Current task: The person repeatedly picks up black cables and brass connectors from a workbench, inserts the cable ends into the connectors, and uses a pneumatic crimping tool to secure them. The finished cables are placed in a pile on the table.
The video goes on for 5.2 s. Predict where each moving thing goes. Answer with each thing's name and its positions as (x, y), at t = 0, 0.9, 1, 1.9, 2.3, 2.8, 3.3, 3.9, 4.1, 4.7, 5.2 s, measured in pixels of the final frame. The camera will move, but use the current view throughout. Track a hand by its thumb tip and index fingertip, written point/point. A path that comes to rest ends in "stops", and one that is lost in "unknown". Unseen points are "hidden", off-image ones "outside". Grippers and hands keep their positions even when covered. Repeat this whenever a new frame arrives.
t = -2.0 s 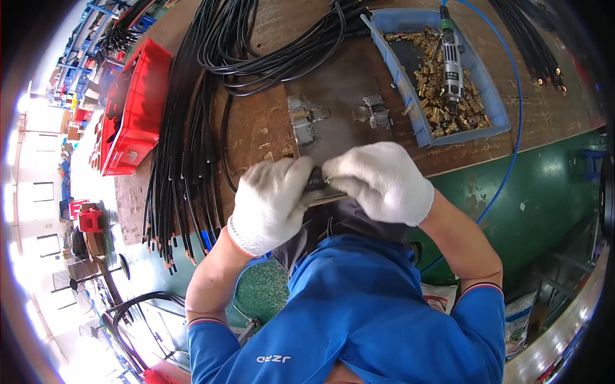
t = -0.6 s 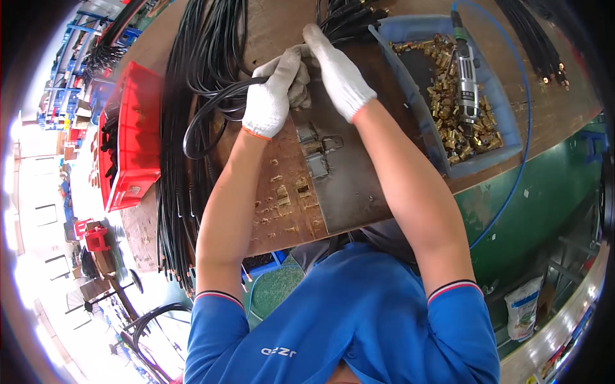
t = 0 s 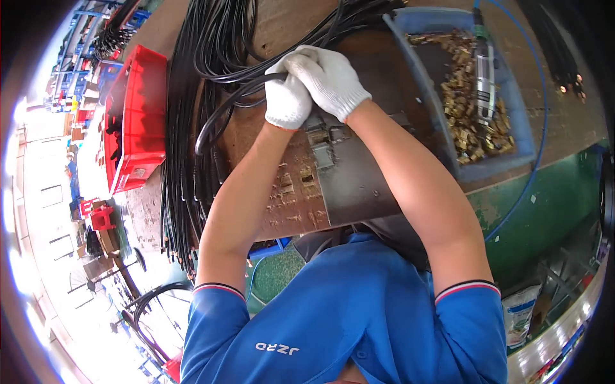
black cable with fitted brass connector: (223, 108) (229, 192) (228, 197) hidden hidden hidden hidden hidden hidden hidden hidden
black cable with rubber sleeve: hidden hidden hidden (224, 191) (239, 152) (214, 158) (207, 161) (206, 159) (206, 160) (209, 159) (204, 161)
left hand: (303, 60)/(316, 58) (280, 119)/(331, 112) (272, 123)/(333, 110) (247, 217)/(234, 207) (273, 203)/(255, 189) (291, 198)/(297, 181) (296, 185)/(297, 170) (298, 183)/(299, 172) (298, 179)/(298, 169) (291, 188)/(297, 178) (290, 183)/(292, 168)
right hand: (289, 61)/(280, 70) (311, 186)/(306, 153) (309, 167)/(308, 137) (285, 123)/(297, 115) (282, 245)/(292, 225) (317, 199)/(324, 186) (328, 178)/(333, 170) (309, 169)/(320, 182) (338, 164)/(347, 180) (328, 190)/(327, 178) (309, 148)/(321, 158)

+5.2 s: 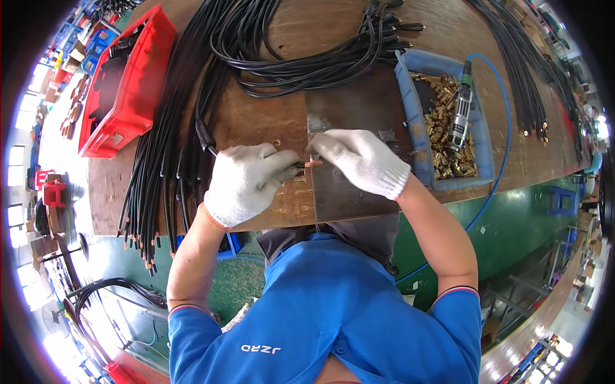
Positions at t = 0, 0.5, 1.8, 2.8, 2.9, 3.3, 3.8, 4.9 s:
brass connector: hidden hidden (362, 137) (329, 143) (328, 146) (317, 152) (320, 149) (325, 137)
left hand: (286, 173)/(292, 159) (282, 168)/(290, 158) (291, 160)/(306, 139) (292, 162)/(313, 137) (293, 163)/(311, 141) (300, 162)/(301, 150) (305, 157)/(306, 148) (307, 143)/(308, 137)
right hand: (317, 142)/(316, 156) (305, 163)/(317, 171) (380, 139)/(372, 125) (344, 145)/(336, 134) (340, 147)/(334, 137) (328, 155)/(321, 145) (329, 153)/(322, 146) (440, 105)/(446, 96)

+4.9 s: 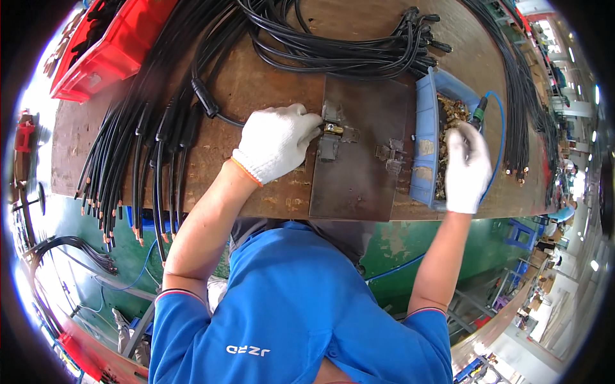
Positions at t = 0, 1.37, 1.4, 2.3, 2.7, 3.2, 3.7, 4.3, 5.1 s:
black cable with rubber sleeve: (205, 98) (205, 97) (204, 96) (204, 97) (203, 93) (209, 95) (209, 95) (223, 90) (253, 91)
pneumatic tool with blue hose: (476, 125) (427, 100) (426, 99) (392, 94) (412, 91) (486, 139) (469, 135) (470, 140) (470, 140)
brass connector: (332, 129) (331, 129) (330, 129) (330, 132) (328, 124) (341, 133) (347, 130) (355, 139) (399, 111)
left hand: (312, 130)/(314, 124) (312, 130)/(315, 121) (312, 130)/(315, 121) (312, 129)/(315, 122) (310, 123)/(311, 115) (322, 134)/(327, 119) (321, 132)/(325, 120) (329, 148)/(342, 130) (240, 99)/(260, 69)
right hand: (454, 132)/(460, 124) (391, 91)/(400, 65) (387, 90)/(396, 66) (333, 98)/(348, 81) (361, 76)/(363, 58) (487, 114)/(488, 120) (468, 117)/(487, 113) (365, 132)/(351, 130) (416, 107)/(396, 99)

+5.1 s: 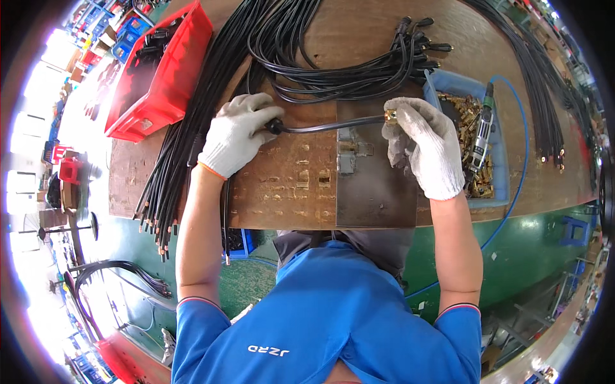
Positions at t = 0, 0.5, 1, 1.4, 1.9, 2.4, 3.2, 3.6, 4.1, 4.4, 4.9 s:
black cable with rubber sleeve: (272, 126) (304, 145) (309, 151) (321, 157) (332, 158) (324, 129) (287, 54) (302, 47) (284, 79) (261, 127) (256, 125)
brass connector: (390, 117) (365, 142) (359, 150) (349, 158) (356, 160) (356, 135) hidden hidden hidden (343, 157) (314, 172)
left hand: (268, 134)/(279, 108) (309, 165)/(307, 129) (310, 171)/(309, 139) (326, 175)/(328, 146) (337, 180)/(339, 149) (329, 153)/(352, 101) (360, 53)/(360, 85) (359, 88)/(364, 95) (341, 72)/(353, 81) (283, 104)/(324, 117) (288, 122)/(328, 129)
right hand: (401, 109)/(387, 108) (371, 148)/(374, 133) (367, 160)/(369, 145) (356, 167)/(357, 153) (364, 169)/(364, 159) (343, 133)/(341, 130) (368, 57)/(353, 63) (362, 69)/(343, 73) (378, 70)/(360, 72) (332, 170)/(347, 128) (306, 182)/(316, 152)

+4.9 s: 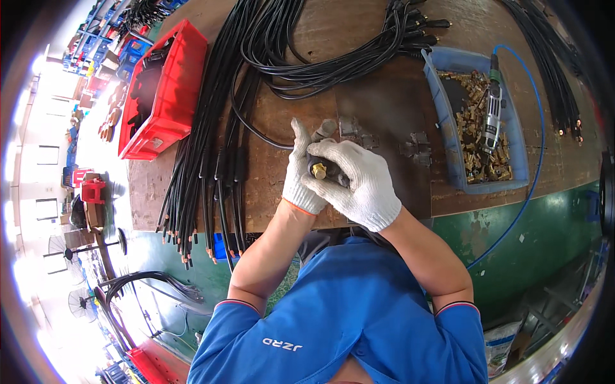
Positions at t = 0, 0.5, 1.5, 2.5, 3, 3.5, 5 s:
black cable with rubber sleeve: hidden hidden (284, 149) (251, 161) stops
left hand: (288, 124)/(330, 126) (317, 168)/(317, 162) (315, 183)/(304, 173) (323, 195)/(332, 183) (333, 180)/(345, 162) (334, 179)/(351, 157) (328, 173)/(352, 143)
right hand: (310, 182)/(316, 151) (386, 104)/(378, 95) (316, 217)/(331, 216) (348, 196)/(355, 191) (469, 134)/(471, 126) (468, 139)/(466, 127) (383, 147)/(373, 137)

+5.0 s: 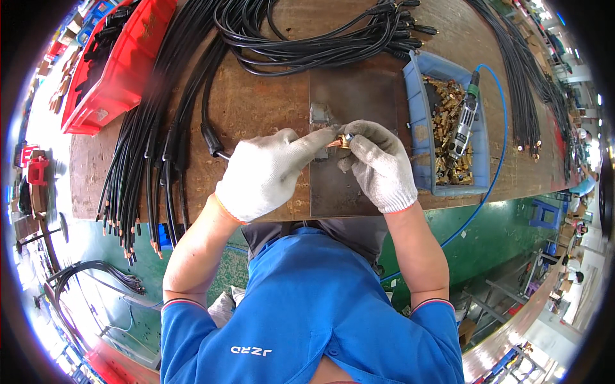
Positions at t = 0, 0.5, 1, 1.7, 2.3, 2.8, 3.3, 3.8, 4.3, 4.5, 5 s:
pneumatic tool with blue hose: (466, 117) (466, 117) (466, 117) (466, 117) (466, 117) (480, 115) (443, 89) (389, 79) (358, 77) stops
brass connector: (345, 141) (329, 148) (328, 139) (321, 129) (326, 128) (326, 126) (323, 128) (326, 130) (323, 130) (325, 131) (321, 128)
left hand: (296, 161)/(327, 131) (310, 157)/(314, 144) (308, 148)/(315, 134) (300, 140)/(310, 127) (306, 134)/(309, 123) (307, 128)/(310, 119) (303, 133)/(308, 122) (305, 134)/(309, 122) (303, 133)/(310, 123) (301, 134)/(309, 123) (302, 130)/(305, 120)
right hand: (359, 140)/(349, 128) (338, 153)/(333, 143) (334, 146)/(331, 133) (329, 126)/(331, 119) (437, 104)/(438, 96) (470, 120)/(488, 106) (475, 69)/(460, 47) (361, 80)/(366, 51) (305, 103)/(317, 76) (308, 99)/(321, 79) (310, 84)/(319, 65)

